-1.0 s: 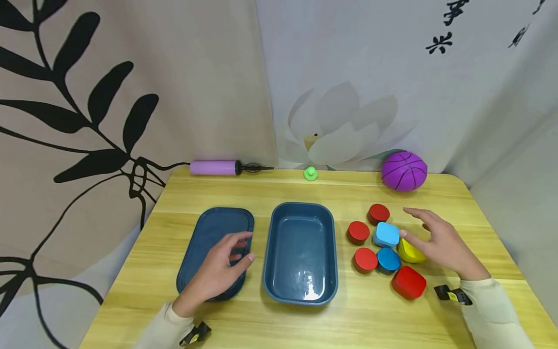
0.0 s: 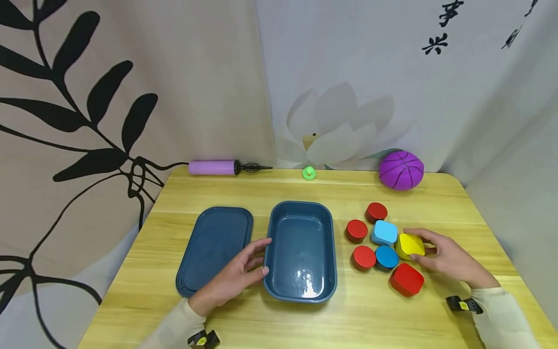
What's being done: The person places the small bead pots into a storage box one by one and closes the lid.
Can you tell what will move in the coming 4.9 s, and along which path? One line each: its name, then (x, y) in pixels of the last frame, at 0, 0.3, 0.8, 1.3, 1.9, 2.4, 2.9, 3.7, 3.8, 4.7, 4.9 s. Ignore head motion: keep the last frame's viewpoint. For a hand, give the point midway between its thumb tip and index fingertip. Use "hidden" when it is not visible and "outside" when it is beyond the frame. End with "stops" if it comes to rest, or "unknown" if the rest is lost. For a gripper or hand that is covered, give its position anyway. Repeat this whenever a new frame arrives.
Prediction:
yellow square bead pot: (410, 246) (410, 246) (417, 235) (394, 228) (356, 230) (320, 238) (294, 255) (280, 274) stops
right hand: (400, 244) (401, 245) (408, 234) (387, 229) (349, 230) (313, 238) (284, 255) (271, 277) (271, 275) (319, 237) (337, 231)

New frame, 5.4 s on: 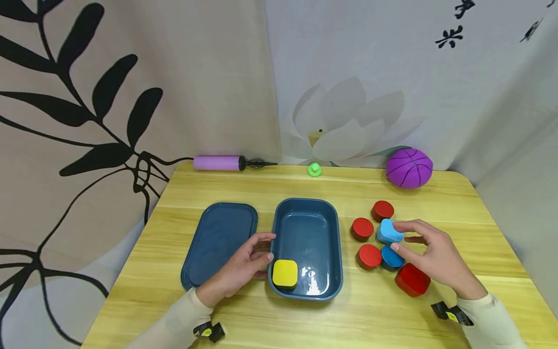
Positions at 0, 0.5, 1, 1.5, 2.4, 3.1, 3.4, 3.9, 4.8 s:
red square bead pot: (412, 280) (412, 280) (411, 277) (417, 270) (370, 236) (323, 246) (315, 259) (311, 274) (310, 277)
right hand: (386, 237) (403, 263) (402, 277) (405, 270) (361, 236) (313, 245) (304, 258) (301, 275) (302, 263)

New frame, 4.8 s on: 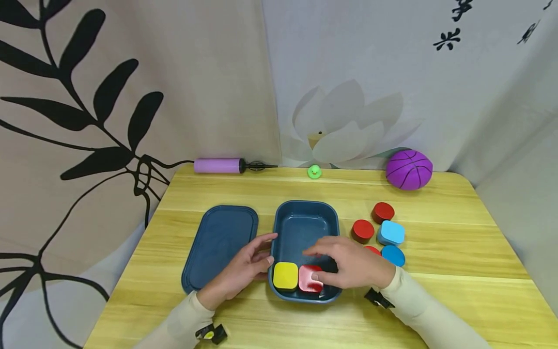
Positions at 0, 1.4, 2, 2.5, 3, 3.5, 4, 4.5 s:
red round bead pot: (383, 212) (383, 212) (383, 211) (382, 207) (373, 203) (348, 208) (315, 222) (293, 241)
right hand: (302, 265) (380, 204) (373, 207) (373, 203) (365, 199) (340, 207) (304, 221) (283, 241)

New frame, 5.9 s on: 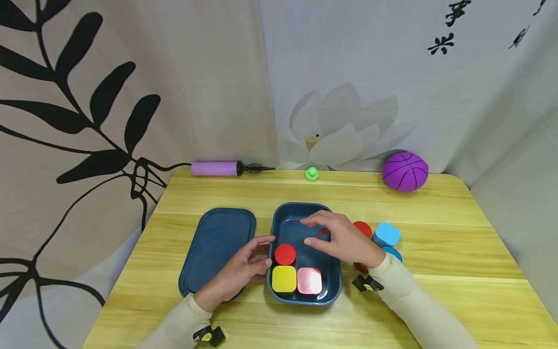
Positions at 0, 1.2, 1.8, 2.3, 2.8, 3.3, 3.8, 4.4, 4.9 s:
light blue square bead pot: (387, 235) (387, 235) (386, 233) (388, 230) (381, 219) (352, 217) (323, 229) (307, 249) (308, 256)
right hand: (298, 233) (376, 222) (377, 231) (381, 227) (373, 216) (343, 215) (313, 228) (297, 248) (296, 256)

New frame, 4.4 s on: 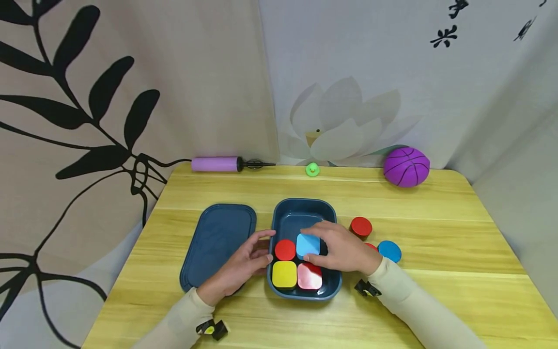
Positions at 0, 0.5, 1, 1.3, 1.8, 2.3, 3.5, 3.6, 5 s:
red round bead pot: (360, 228) (360, 228) (360, 228) (360, 228) (360, 228) (361, 227) (355, 213) (350, 211) (291, 228)
right hand: (297, 244) (297, 252) (302, 241) (316, 228) (341, 217) (351, 222) (348, 211) (343, 209) (284, 228)

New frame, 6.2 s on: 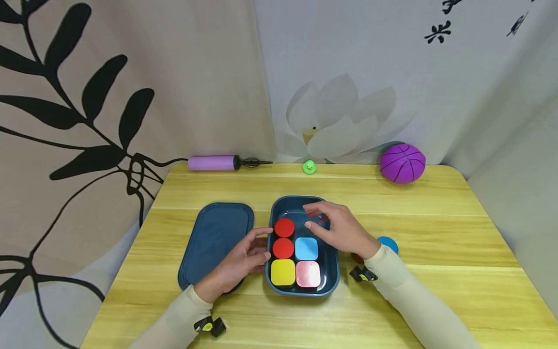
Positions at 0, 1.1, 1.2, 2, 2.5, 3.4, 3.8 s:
blue round bead pot: (389, 244) (389, 244) (389, 244) (387, 244) (378, 229) (326, 211) (311, 215)
right hand: (300, 217) (355, 234) (358, 236) (373, 243) (366, 226) (315, 213) (299, 216)

